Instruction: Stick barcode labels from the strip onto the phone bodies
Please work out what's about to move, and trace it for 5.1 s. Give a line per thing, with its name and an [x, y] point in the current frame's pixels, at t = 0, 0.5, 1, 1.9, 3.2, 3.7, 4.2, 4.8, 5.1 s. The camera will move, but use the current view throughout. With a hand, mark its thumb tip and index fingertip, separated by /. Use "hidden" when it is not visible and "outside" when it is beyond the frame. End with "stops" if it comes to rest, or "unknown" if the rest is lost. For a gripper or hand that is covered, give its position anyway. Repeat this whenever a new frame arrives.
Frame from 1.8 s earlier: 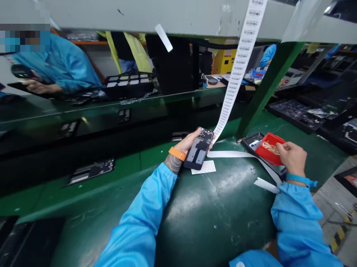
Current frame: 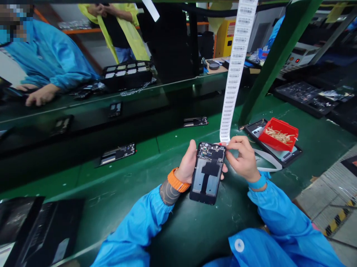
black phone body: [208, 173] [203, 165] [181, 163] [181, 151] [136, 103] stops
black phone body: [196, 121] [196, 121] [196, 121] [196, 121] hidden [216, 142] [207, 158] [202, 162] [202, 161]
small white barcode label: hidden [235, 145] [189, 183] hidden hidden hidden hidden hidden hidden
left hand: [194, 137]/[225, 156] [190, 138]/[204, 144] [190, 136]/[195, 133] [166, 133]/[178, 137] unknown
right hand: [228, 149]/[225, 150] [238, 141]/[240, 142] [189, 181]/[192, 183] [198, 177]/[198, 167] [211, 155]/[210, 157] [212, 152]/[216, 136] [215, 152]/[213, 146] [213, 157]/[210, 158] [214, 159]/[214, 163]

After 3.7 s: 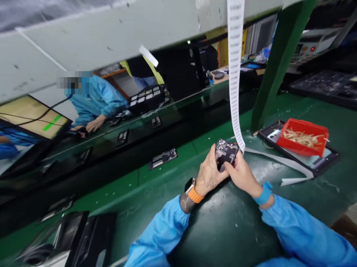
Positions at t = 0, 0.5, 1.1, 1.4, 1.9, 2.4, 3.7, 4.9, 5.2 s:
black phone body: [225, 155] [217, 173] [213, 178] [212, 177] [215, 179] [217, 184] [211, 178] [184, 172] [192, 169]
long white barcode label strip: [234, 74] [234, 74] [234, 74] [234, 74] [234, 74] [234, 74] [225, 77] [216, 106] [216, 106]
small white barcode label: hidden hidden hidden hidden hidden hidden hidden [204, 188] [197, 194]
left hand: [231, 172]/[217, 146] [220, 157]/[219, 154] [224, 171]/[223, 164] [202, 148]/[222, 162] [204, 152]/[222, 163] [212, 155]/[229, 170] [198, 143]/[232, 154] [193, 143]/[203, 141] [188, 142]/[209, 143]
right hand: [224, 164]/[227, 147] [227, 165]/[224, 158] [225, 171]/[223, 172] [226, 173]/[227, 177] [217, 175]/[210, 173] [219, 175]/[218, 178] [237, 160]/[230, 158] [204, 184]/[209, 187] [198, 193]/[202, 195]

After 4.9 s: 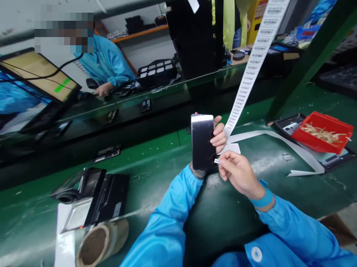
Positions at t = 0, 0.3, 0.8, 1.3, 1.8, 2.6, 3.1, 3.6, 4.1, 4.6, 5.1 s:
black phone body: [203, 142] [210, 141] [214, 140] [212, 136] [220, 142] [186, 79] [148, 97] stops
black phone body: hidden [213, 120] [213, 120] [213, 120] [213, 120] [213, 120] [213, 120] [222, 116] [236, 135] [228, 154] [228, 155]
small white barcode label: [217, 161] [210, 165] [210, 165] hidden hidden hidden hidden hidden hidden hidden hidden
left hand: [210, 119]/[221, 118] [204, 117]/[227, 120] [203, 119]/[230, 120] [196, 120]/[214, 125] [209, 147]/[210, 144] [171, 89]/[173, 93] [174, 89]/[175, 92] [230, 118]/[223, 113] [239, 152]/[230, 127] [233, 135]/[232, 135] [233, 133]/[233, 135]
right hand: [219, 157]/[222, 162] [211, 164]/[214, 167] [212, 164]/[215, 167] [219, 158]/[225, 151] [238, 140]/[234, 141] [241, 147]/[236, 150] [241, 150]/[239, 152] [238, 149]/[236, 151] [233, 146]/[238, 130] [238, 147]/[235, 140] [238, 150]/[233, 150]

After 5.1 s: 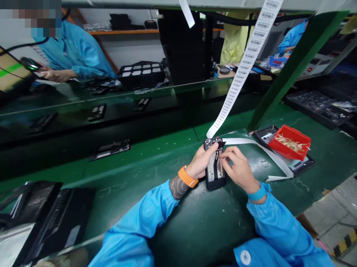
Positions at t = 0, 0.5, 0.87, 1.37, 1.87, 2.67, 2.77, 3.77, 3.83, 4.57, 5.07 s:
black phone body: [215, 164] [215, 166] [207, 156] [213, 165] [215, 170] [205, 134] [206, 135] [215, 170] [216, 171] [210, 159] [197, 156]
long white barcode label strip: [243, 71] [243, 71] [243, 71] [243, 71] [243, 71] [243, 71] [243, 71] [257, 68] [256, 70] [232, 96] [232, 96]
small white barcode label: hidden hidden hidden hidden hidden hidden hidden hidden hidden [230, 153] [199, 181]
thin tan adhesive liner: [221, 168] [220, 170] [218, 175] [210, 170] [213, 174] [289, 142] [292, 140] hidden hidden hidden hidden
left hand: [219, 142]/[220, 144] [205, 136]/[228, 147] [191, 134]/[211, 142] [199, 136]/[224, 150] [211, 140]/[226, 152] [203, 106]/[223, 123] [203, 108]/[225, 126] [208, 132]/[238, 146] [208, 133]/[238, 146] [208, 148]/[207, 145] [200, 141]/[210, 134]
right hand: [224, 158]/[219, 158] [222, 160]/[222, 161] [224, 164]/[225, 168] [214, 164]/[207, 162] [216, 164]/[215, 167] [291, 139]/[295, 142] [292, 140]/[296, 141] [242, 150]/[237, 146] [241, 150]/[236, 148] [231, 152]/[231, 152] [198, 180]/[199, 181]

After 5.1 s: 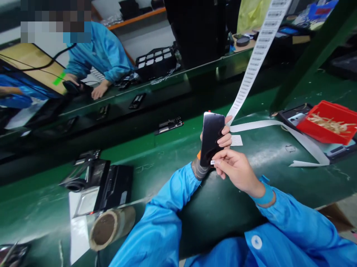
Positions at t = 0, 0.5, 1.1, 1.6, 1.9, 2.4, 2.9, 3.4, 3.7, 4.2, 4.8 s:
black phone body: [212, 139] [212, 138] [210, 137] [206, 135] [205, 134] [207, 136] [209, 135] stops
left hand: [214, 124]/[225, 117] [211, 122]/[226, 113] [207, 121]/[221, 112] [204, 120]/[216, 107] [201, 119]/[214, 106] [203, 117]/[217, 106] [206, 119]/[217, 107] [206, 117]/[220, 106] [208, 117]/[225, 110] [212, 118]/[227, 113] [210, 117]/[226, 112]
right hand: [213, 161]/[213, 163] [209, 160]/[215, 163] [212, 156]/[221, 160] [216, 158]/[212, 152] [216, 159]/[211, 156] [215, 159]/[215, 159] [218, 157]/[218, 161] [217, 163]/[219, 165] [218, 166]/[222, 166] [210, 161]/[218, 161] [208, 163]/[216, 164]

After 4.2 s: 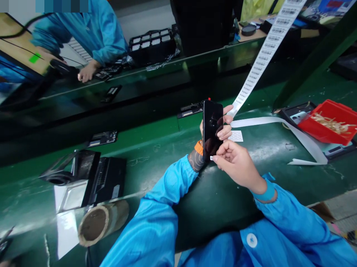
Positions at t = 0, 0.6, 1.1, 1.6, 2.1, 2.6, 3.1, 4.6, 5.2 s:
black phone body: [213, 132] [213, 131] [214, 132] [224, 120] [231, 137] [169, 66] [157, 77] stops
black phone body: [191, 109] [191, 109] [191, 109] [191, 109] [191, 109] [191, 109] [191, 109] [232, 151] [227, 145]
left hand: [215, 111]/[232, 107] [213, 110]/[231, 106] [213, 110]/[230, 107] [205, 112]/[210, 111] [218, 139]/[219, 139] [177, 65]/[173, 65] [198, 84]/[192, 78] [239, 140]/[234, 132] [236, 127]/[233, 127]
right hand: [212, 157]/[220, 158] [210, 159]/[218, 160] [211, 156]/[223, 158] [235, 137]/[233, 133] [257, 125]/[249, 123] [247, 137]/[242, 139] [246, 141]/[242, 143] [242, 132]/[233, 133] [236, 142]/[233, 141]

